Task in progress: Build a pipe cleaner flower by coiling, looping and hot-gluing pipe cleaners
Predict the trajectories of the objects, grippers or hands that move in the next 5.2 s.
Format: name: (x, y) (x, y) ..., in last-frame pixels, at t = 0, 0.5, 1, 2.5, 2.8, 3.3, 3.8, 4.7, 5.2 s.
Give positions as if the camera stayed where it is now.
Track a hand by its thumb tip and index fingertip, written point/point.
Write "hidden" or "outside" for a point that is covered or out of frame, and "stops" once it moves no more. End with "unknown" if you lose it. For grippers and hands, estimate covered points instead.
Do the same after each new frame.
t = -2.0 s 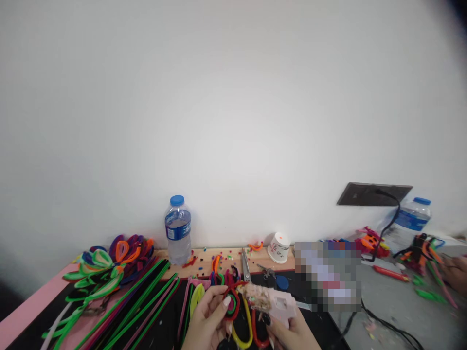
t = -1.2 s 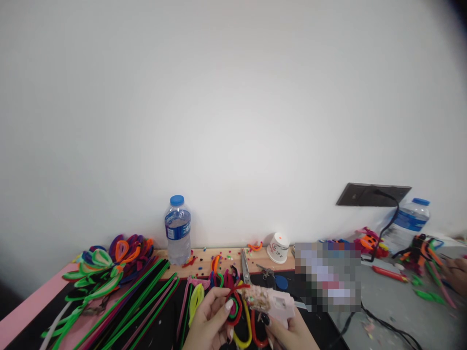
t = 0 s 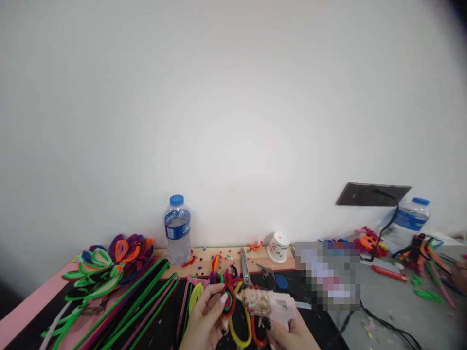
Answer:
red and green pipe cleaner coil: (228, 300) (232, 307) (231, 305) (233, 308) (233, 309) (233, 308) (230, 305) stops
right hand: (265, 318)/(259, 301) (267, 313)/(262, 297) (269, 314)/(260, 299) (267, 312)/(262, 306) (268, 313)/(262, 306) (267, 313)/(262, 306) (267, 313)/(264, 309) (268, 315)/(264, 314) (268, 314)/(263, 314)

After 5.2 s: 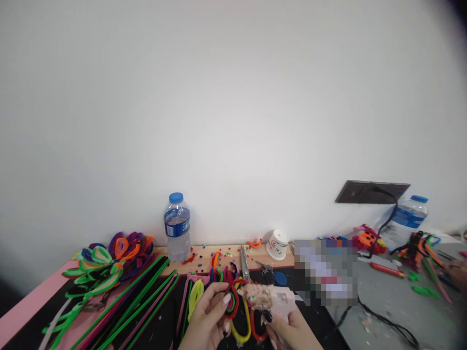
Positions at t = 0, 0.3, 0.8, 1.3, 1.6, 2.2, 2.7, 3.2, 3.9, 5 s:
pink hot glue gun: (277, 300) (277, 300) (277, 301) (278, 300) (278, 300) (278, 300) (278, 300) (278, 301) (278, 300) (295, 288)
right hand: (267, 310)/(262, 309) (267, 309)/(263, 307) (268, 311)/(264, 309) (267, 310)/(265, 309) (268, 308)/(265, 308) (267, 308)/(265, 306) (267, 310)/(264, 308) (268, 311)/(262, 311) (269, 311)/(264, 311) (283, 293)/(284, 307)

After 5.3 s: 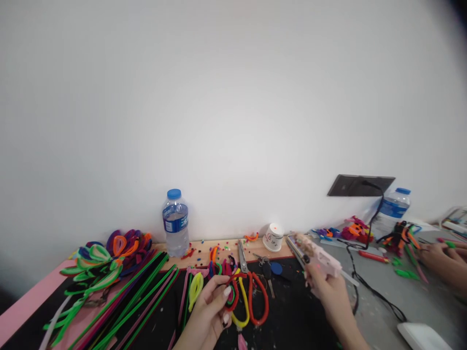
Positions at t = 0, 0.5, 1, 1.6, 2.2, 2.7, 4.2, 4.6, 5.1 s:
pink hot glue gun: (321, 258) (339, 264) (354, 268) (358, 279) stops
red and green pipe cleaner coil: (231, 295) (230, 296) (233, 301) stops
left hand: (231, 287)/(229, 282) (232, 289)/(229, 283) (234, 292)/(232, 286) (236, 291)/(234, 291) (237, 294)/(236, 291) (237, 292)/(235, 286) stops

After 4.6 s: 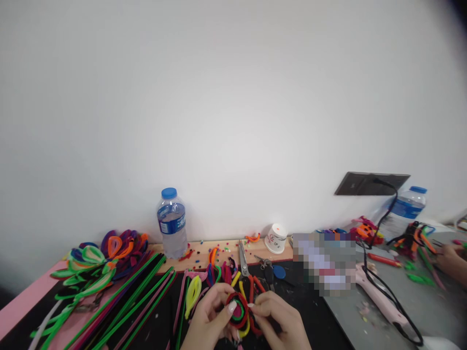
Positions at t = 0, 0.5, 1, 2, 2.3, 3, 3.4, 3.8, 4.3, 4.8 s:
left hand: (237, 301)/(234, 296) (236, 299)/(232, 293) (236, 299)/(233, 294) (237, 304)/(236, 297) (237, 304)/(237, 297) (238, 304)/(236, 297) (238, 304)/(236, 297) (237, 303)/(236, 295) (236, 302)/(233, 282) (237, 303)/(236, 284)
right hand: (257, 312)/(256, 325) (254, 314)/(251, 323) (254, 311)/(250, 321) (251, 319)/(253, 319) (252, 320)/(254, 320) (252, 319)/(252, 319) (253, 320)/(253, 320) (252, 320)/(252, 321) (248, 320)/(248, 290) (250, 321)/(245, 291)

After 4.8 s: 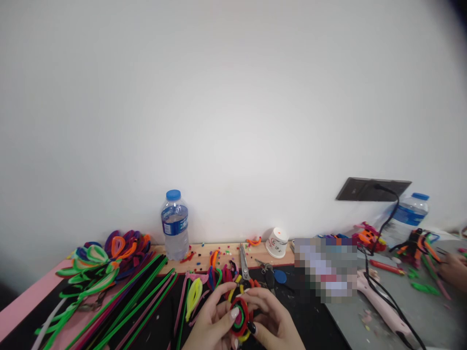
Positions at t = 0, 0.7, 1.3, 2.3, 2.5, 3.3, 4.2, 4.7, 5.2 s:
red and green pipe cleaner coil: (239, 316) (240, 317) (240, 316) (237, 301) (238, 303) (235, 304) stops
left hand: (238, 307)/(237, 287) (240, 308)/(239, 289) (239, 307)/(238, 291) (241, 320)/(237, 288) (238, 326)/(237, 289) (229, 321)/(234, 287) stops
right hand: (251, 325)/(246, 295) (255, 336)/(241, 292) (252, 333)/(245, 290) (245, 320)/(246, 282) (247, 323)/(247, 284) (247, 322)/(241, 290) (244, 324)/(237, 294) stops

